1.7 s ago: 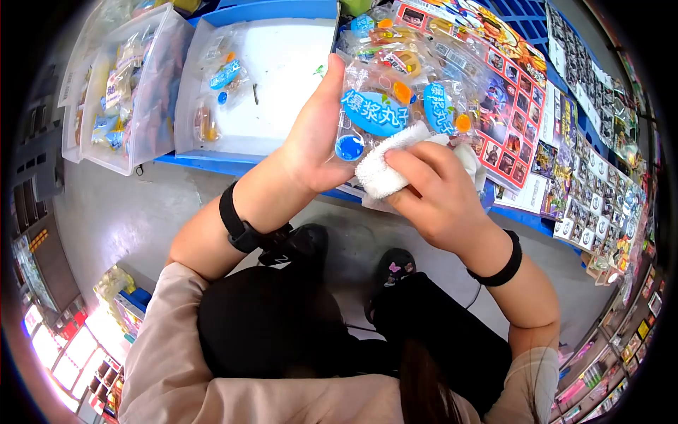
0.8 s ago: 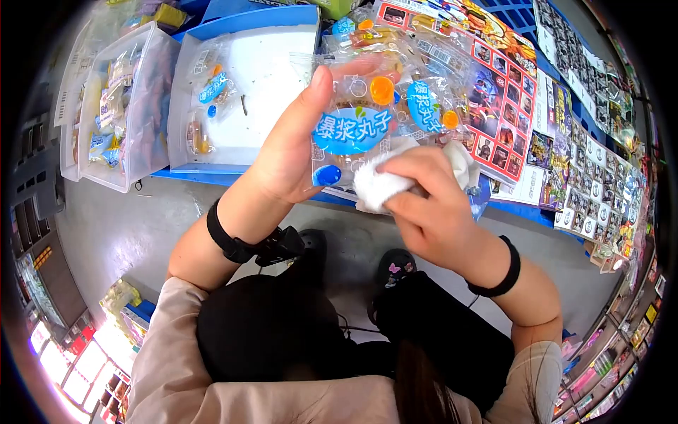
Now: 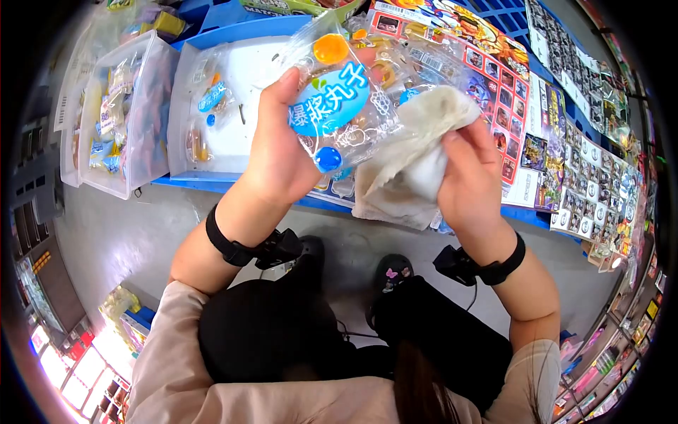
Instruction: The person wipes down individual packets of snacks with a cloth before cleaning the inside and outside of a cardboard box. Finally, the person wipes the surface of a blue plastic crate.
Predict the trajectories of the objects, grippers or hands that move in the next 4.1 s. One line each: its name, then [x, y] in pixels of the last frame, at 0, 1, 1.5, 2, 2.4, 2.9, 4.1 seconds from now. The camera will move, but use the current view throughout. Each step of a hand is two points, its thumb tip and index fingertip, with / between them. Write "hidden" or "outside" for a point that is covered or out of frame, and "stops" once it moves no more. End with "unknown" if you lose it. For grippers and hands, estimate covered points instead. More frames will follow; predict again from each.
white cleaning cloth: [413, 154] [389, 198] [453, 195] [448, 234] [462, 180] [447, 191] [471, 202]
clear snack packet with blue label: [331, 102] [371, 114] [372, 134] [402, 104] [392, 95] stops
left hand: [297, 60]/[365, 48] [356, 108]/[338, 66] [369, 143]/[359, 95] [421, 110]/[417, 62] [429, 198]/[422, 172] [452, 188]/[451, 193] [214, 103]/[202, 104]
right hand: [444, 129]/[437, 98] [393, 158]/[389, 129] [525, 187]/[505, 153] [503, 271]/[484, 195] [495, 195]/[491, 158] [463, 209]/[481, 154] [596, 244]/[571, 186]

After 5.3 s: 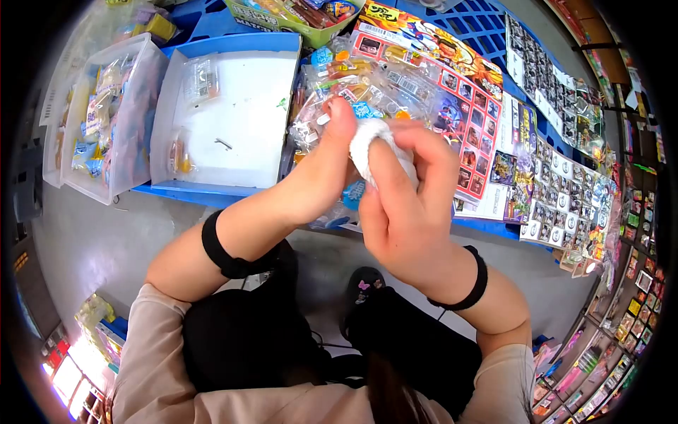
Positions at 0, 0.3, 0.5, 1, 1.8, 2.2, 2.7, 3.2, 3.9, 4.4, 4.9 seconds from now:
white cleaning cloth: [377, 148] [375, 144] [404, 141] [376, 151] [380, 182] [352, 209] [371, 195] [402, 161] [389, 151] [424, 191] [397, 183]
clear snack packet with blue label: [353, 185] [353, 192] [367, 189] [356, 190] [355, 171] [346, 145] [335, 136] [357, 160] [373, 189] [381, 180] [409, 148]
left hand: [332, 89]/[416, 124] [341, 90]/[403, 128] [337, 91]/[409, 129] [348, 84]/[401, 121] [334, 79]/[393, 113] [302, 94]/[372, 100] [291, 84]/[361, 88] [323, 82]/[384, 95] [352, 104]/[400, 118] [345, 95]/[390, 114] [425, 214]/[396, 91]
right hand: [383, 175]/[367, 137] [391, 174]/[381, 135] [410, 165]/[405, 128] [371, 180]/[371, 151] [382, 202]/[374, 181] [349, 237]/[342, 219] [372, 218]/[367, 201] [408, 185]/[398, 165] [395, 181]/[391, 144] [437, 164]/[443, 135] [378, 212]/[407, 168]

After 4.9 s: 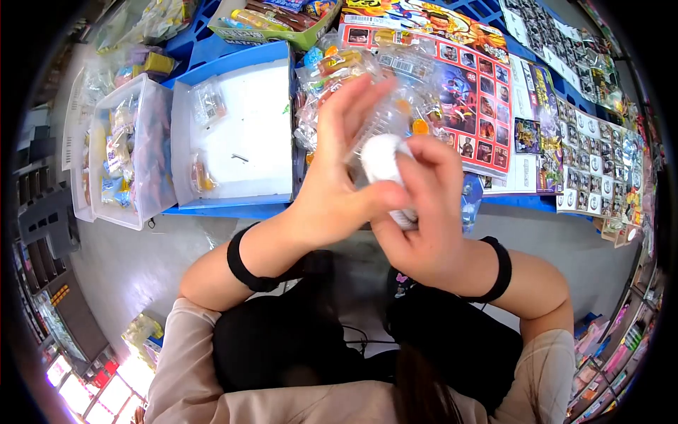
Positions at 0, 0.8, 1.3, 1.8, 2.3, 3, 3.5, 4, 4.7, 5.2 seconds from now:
white cleaning cloth: [387, 167] [373, 158] [380, 156] [357, 199] [377, 215] [425, 206] [433, 225] [424, 224] [434, 221] [432, 226]
clear snack packet with blue label: [371, 127] [355, 188] [353, 162] [342, 147] [328, 151] [268, 116] [312, 68] [285, 67] [293, 33] [360, 26]
clear snack packet with blue label: [209, 103] [209, 103] [209, 103] [209, 103] [209, 103] [209, 103] [209, 103] [199, 97] [225, 107] [222, 101]
left hand: [402, 195]/[367, 73] [325, 110]/[392, 108] [310, 80]/[392, 105] [302, 82]/[380, 102] [283, 85]/[356, 89] [195, 67]/[261, 50] [313, 33]/[279, 21] [218, 103]/[182, 87] [296, 51]/[284, 5] [373, 8]/outside
right hand: [376, 201]/[389, 149] [390, 178]/[363, 147] [386, 183]/[376, 152] [373, 208]/[357, 189] [389, 225]/[371, 219] [451, 210]/[446, 198] [461, 259]/[460, 250] [451, 255]/[442, 246] [453, 262]/[452, 253] [448, 280]/[445, 266]

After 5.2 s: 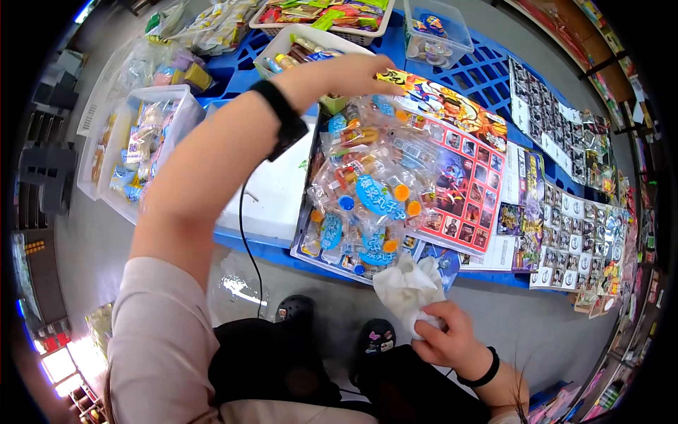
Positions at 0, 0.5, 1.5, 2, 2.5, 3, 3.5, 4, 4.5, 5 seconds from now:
white cleaning cloth: [409, 290] [397, 287] [399, 213] [370, 237] [364, 254] [383, 251] [392, 255] [413, 235] [423, 266] [414, 247]
clear snack packet with blue label: [253, 142] [251, 135] [370, 241] [367, 243] [382, 233] [382, 223] [390, 214] [400, 240] [395, 234] [379, 242]
left hand: [399, 95]/[387, 67] [255, 155]/[240, 118] [355, 220]/[392, 192] [341, 185]/[379, 177] [361, 184]/[396, 198] [345, 162]/[391, 185] [349, 163]/[388, 168] [342, 166]/[395, 173] [394, 241]/[373, 162] [394, 239]/[397, 197]
right hand: [416, 336]/[414, 324] [400, 327]/[395, 314] [408, 231]/[402, 201] [380, 251]/[372, 236] [374, 263]/[363, 250] [367, 280]/[363, 265] [355, 278]/[352, 269] [421, 240]/[420, 225] [400, 284]/[430, 247] [402, 248]/[423, 215]

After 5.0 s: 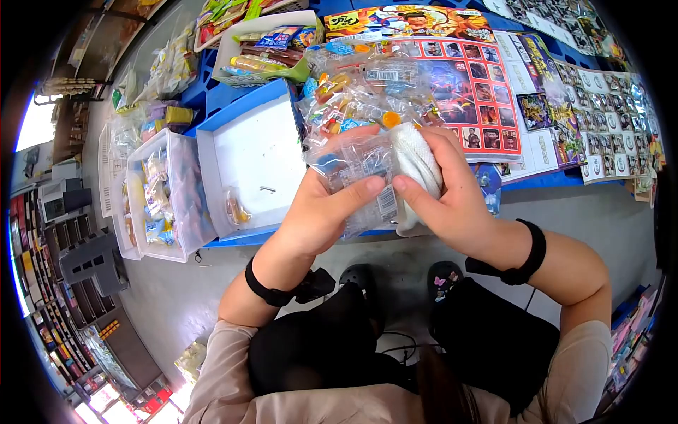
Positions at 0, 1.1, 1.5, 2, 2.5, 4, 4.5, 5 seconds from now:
white cleaning cloth: [415, 172] [406, 173] [413, 171] [426, 168] [388, 186] [369, 205] [383, 208] [382, 205]
clear snack packet with blue label: [360, 180] [369, 186] [377, 190] [382, 197] [371, 203] [358, 168] [353, 172] [327, 156]
left hand: [379, 171]/[372, 125] [389, 189]/[388, 155] [394, 194]/[394, 162] [396, 188]/[399, 155] [320, 137]/[398, 142] [316, 103]/[370, 109] [282, 111]/[355, 107] [258, 121]/[306, 107]
right hand: [402, 178]/[409, 132] [421, 171]/[396, 151] [428, 169]/[403, 148] [436, 155]/[421, 132] [413, 198]/[385, 182] [375, 227]/[356, 220] [404, 206]/[379, 209] [403, 209]/[373, 214]

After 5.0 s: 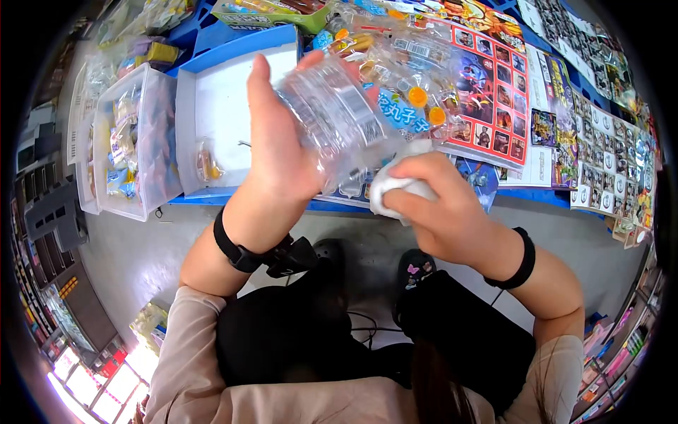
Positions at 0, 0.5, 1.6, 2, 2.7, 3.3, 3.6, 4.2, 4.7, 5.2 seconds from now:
white cleaning cloth: [398, 189] [385, 181] [419, 213] [416, 226] [402, 223] [366, 160] [320, 151] [309, 136] [330, 124] [351, 138]
clear snack packet with blue label: [337, 119] [340, 115] [408, 32] [386, 24] stops
small clear packet of brown snack sticks: [207, 162] [207, 162] [207, 162] [207, 162] [215, 147] [297, 118] [285, 97] [305, 103] [305, 145] [303, 156]
left hand: [269, 59]/[330, 56] [257, 55]/[323, 46] [416, 36]/[390, 4] [228, 88]/[219, 70] [219, 144]/[208, 126] [265, 102]/[298, 83] [248, 86]/[285, 68] [267, 93]/[321, 93] [315, 164]/[327, 132] [305, 179]/[321, 151]
right hand: [417, 198]/[388, 197] [402, 193]/[381, 178] [462, 236]/[454, 220] [453, 250]/[443, 237] [433, 254]/[420, 237] [385, 149]/[387, 119] [324, 175]/[300, 150] [315, 150]/[291, 129] [333, 144]/[313, 114] [358, 150]/[336, 125]

